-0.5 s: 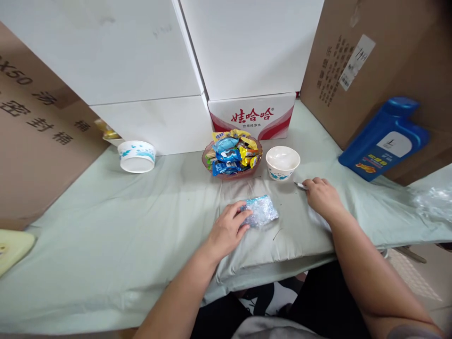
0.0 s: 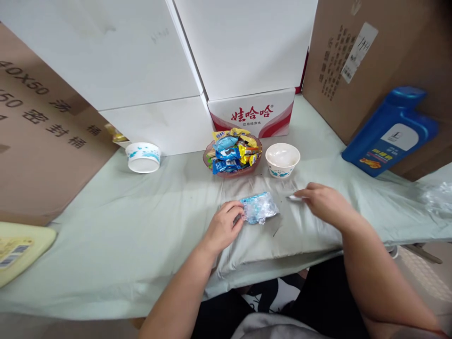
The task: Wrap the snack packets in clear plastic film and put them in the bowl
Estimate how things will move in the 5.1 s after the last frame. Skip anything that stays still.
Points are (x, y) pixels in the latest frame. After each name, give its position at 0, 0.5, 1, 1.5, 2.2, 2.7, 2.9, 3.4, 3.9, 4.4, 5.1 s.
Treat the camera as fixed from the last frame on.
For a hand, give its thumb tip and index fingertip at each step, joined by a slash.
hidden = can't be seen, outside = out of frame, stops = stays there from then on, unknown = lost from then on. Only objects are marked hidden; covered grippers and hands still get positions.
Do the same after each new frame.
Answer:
blue snack packets: (258, 207) (255, 206) (253, 204) (256, 206) (249, 212) (187, 155) (209, 147) (212, 146) stops
small clear plastic film: (259, 208) (255, 207) (256, 204) (258, 219) (263, 229) (256, 222) (256, 224) (255, 223) (256, 223) (260, 222) (268, 229)
white utility knife: (299, 198) (329, 192) stops
left hand: (241, 216)/(244, 216) (240, 213)/(242, 205) (224, 210)/(224, 211) (245, 219)/(246, 209) (247, 218)/(250, 203) (187, 163)/(184, 167) (208, 150)/(201, 139) (212, 151)/(211, 145) (206, 162)/(203, 156) (246, 216)/(245, 195) (230, 250)/(232, 255)
right hand: (304, 198)/(292, 197) (268, 209)/(262, 203) (292, 187)/(288, 188) (281, 212)/(280, 209) (261, 214)/(250, 208) (259, 222)/(253, 211) (259, 222)/(254, 213) (259, 221)/(254, 215) (259, 222)/(254, 215) (268, 223)/(270, 192) (307, 239)/(302, 246)

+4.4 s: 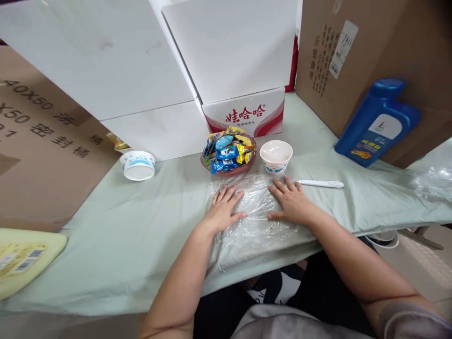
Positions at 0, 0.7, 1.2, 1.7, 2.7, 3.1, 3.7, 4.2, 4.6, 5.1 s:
small clear plastic film: (256, 215) (260, 220) (261, 221) (261, 215) (260, 219) (257, 215) (259, 209) (260, 207) stops
left hand: (244, 211)/(243, 192) (229, 242)/(231, 246) (229, 216)/(230, 213) (226, 206)/(226, 204) (230, 206)/(226, 201) (215, 199)/(216, 194) (247, 232)/(249, 208) (228, 238)/(231, 231) (223, 208)/(221, 210) (226, 200)/(221, 190)
right hand: (265, 217)/(267, 188) (301, 228)/(296, 235) (290, 208)/(286, 202) (292, 197)/(291, 195) (292, 193)/(294, 195) (292, 193)/(293, 194) (280, 216)/(275, 204) (299, 216)/(298, 222) (296, 202)/(294, 206) (285, 198)/(287, 186)

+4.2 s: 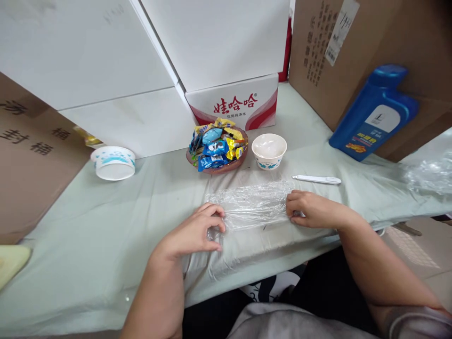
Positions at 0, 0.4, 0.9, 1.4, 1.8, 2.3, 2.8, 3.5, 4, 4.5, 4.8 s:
small clear plastic film: (253, 207) (252, 206) (251, 205) (256, 202) (233, 206) (248, 214) (249, 216) (253, 223) (260, 211) (260, 215) (266, 216)
left hand: (220, 242)/(223, 234) (214, 210)/(211, 212) (216, 201)/(211, 190) (238, 221)/(235, 196) (265, 251)/(258, 210) (245, 213)/(246, 206) (244, 216)/(232, 189) (250, 219)/(253, 210) (244, 221)/(255, 200) (245, 220)/(254, 220) (263, 233)/(263, 235)
right hand: (294, 216)/(294, 222) (291, 200)/(289, 205) (280, 196)/(281, 183) (278, 201)/(280, 182) (278, 214)/(277, 208) (257, 236)/(251, 198) (263, 222)/(251, 211) (262, 235)/(263, 240) (264, 203)/(265, 202) (262, 204)/(264, 202) (269, 196)/(270, 194)

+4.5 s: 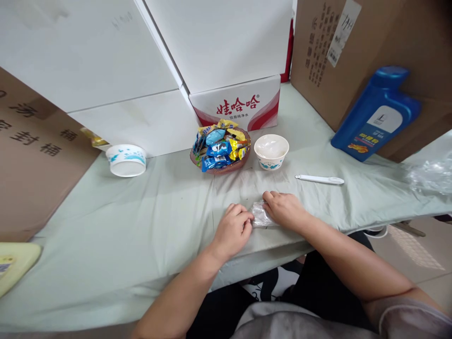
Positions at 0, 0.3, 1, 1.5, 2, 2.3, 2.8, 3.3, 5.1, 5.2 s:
small clear plastic film: (262, 215) (268, 216) (265, 131) hidden hidden hidden hidden hidden hidden hidden
pink glass bowl of snacks: (220, 149) (220, 149) (220, 149) (220, 149) (220, 149) (228, 151) (301, 124) (301, 106) stops
white paper cup with teal pattern: (271, 152) (271, 152) (271, 152) (281, 141) (274, 82) (274, 82) (274, 82) (274, 82) hidden hidden
white square bowl: hidden hidden (83, 144) (83, 144) (83, 144) (83, 144) (83, 144) (83, 144) (93, 145) (93, 149)
left hand: (248, 219)/(256, 219) (265, 232)/(265, 234) (244, 215)/(242, 219) (247, 217)/(245, 219) (246, 219)/(245, 220) (245, 219)/(244, 220) (247, 220)/(246, 220) (247, 221)/(246, 220) (123, 149)/(118, 149) unknown
right hand: (265, 204)/(266, 201) (271, 196)/(272, 194) (270, 142)/(267, 140) (289, 150)/(285, 145) (265, 136)/(257, 125) (259, 158)/(257, 149) (311, 144)/(322, 143) (304, 123)/(316, 119) (198, 208)/(195, 212) (196, 207)/(194, 211)

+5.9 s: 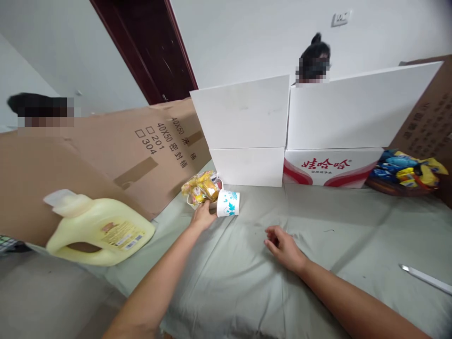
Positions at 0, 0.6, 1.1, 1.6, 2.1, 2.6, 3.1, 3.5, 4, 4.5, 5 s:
white paper cup with teal pattern: (227, 203) (281, 234) (322, 206) (331, 215) (331, 215) (331, 215) (331, 215) (331, 215) (331, 215) (353, 203) (345, 198)
white square bowl: (203, 198) (254, 211) (257, 212) (266, 234) (254, 233) (228, 205) (247, 199) (288, 195) (288, 201) (290, 205) (290, 205)
yellow snack packet: hidden hidden hidden hidden hidden hidden (244, 288) (244, 288) (247, 284) (270, 265) (334, 267)
large clear plastic film: hidden hidden hidden hidden hidden hidden (244, 286) (244, 286) (247, 280) (268, 262) (331, 262)
bunch of film-wrapped snack packets: (201, 187) (254, 200) (256, 200) (264, 220) (252, 219) (211, 235) (218, 237) (221, 238) (229, 235) stops
left hand: (219, 213)/(213, 204) (261, 235)/(258, 217) (260, 229)/(257, 216) (267, 244)/(266, 235) (236, 212)/(238, 208) (197, 236)/(200, 229) (209, 239)/(191, 236) (211, 247)/(194, 239) (261, 307)/(257, 279) (267, 271)/(267, 255) (331, 270)/(331, 252)
right hand: (267, 240)/(265, 234) (274, 243)/(273, 210) (318, 215)/(332, 198) (288, 221)/(288, 227) (268, 219)/(269, 220) (235, 223)/(233, 217) (253, 216)/(253, 214) (304, 198)/(307, 197) (314, 200)/(314, 199) (339, 212)/(336, 211) (428, 284)/(420, 270)

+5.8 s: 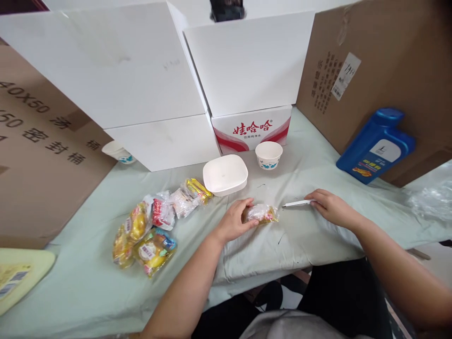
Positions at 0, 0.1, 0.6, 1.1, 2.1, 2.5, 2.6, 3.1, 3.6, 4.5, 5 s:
white utility knife: (302, 202) (304, 205) (322, 203) stops
yellow snack packet: (263, 214) (263, 215) (254, 214) (261, 213) (262, 252) (234, 176) (227, 164) (223, 172) stops
large clear plastic film: (262, 212) (262, 214) (249, 203) (261, 201) (264, 228) (261, 228) (259, 230) (264, 236) (252, 237) (254, 250) (259, 246)
left hand: (257, 222)/(255, 201) (256, 220)/(256, 204) (238, 204)/(235, 193) (247, 217)/(259, 207) (262, 268)/(264, 242) (240, 186)/(232, 175) (232, 173)/(223, 159) (234, 207)/(231, 210) (220, 211)/(218, 214) (240, 217)/(242, 211) (237, 216)/(235, 213)
right hand: (311, 201)/(302, 201) (309, 201)/(303, 197) (265, 194)/(265, 197) (269, 187)/(268, 190) (273, 184)/(272, 185) (271, 187)/(270, 189) (271, 188)/(270, 189) (269, 194)/(268, 198) (278, 185)/(276, 186) (270, 229)/(257, 201) (279, 204)/(271, 191)

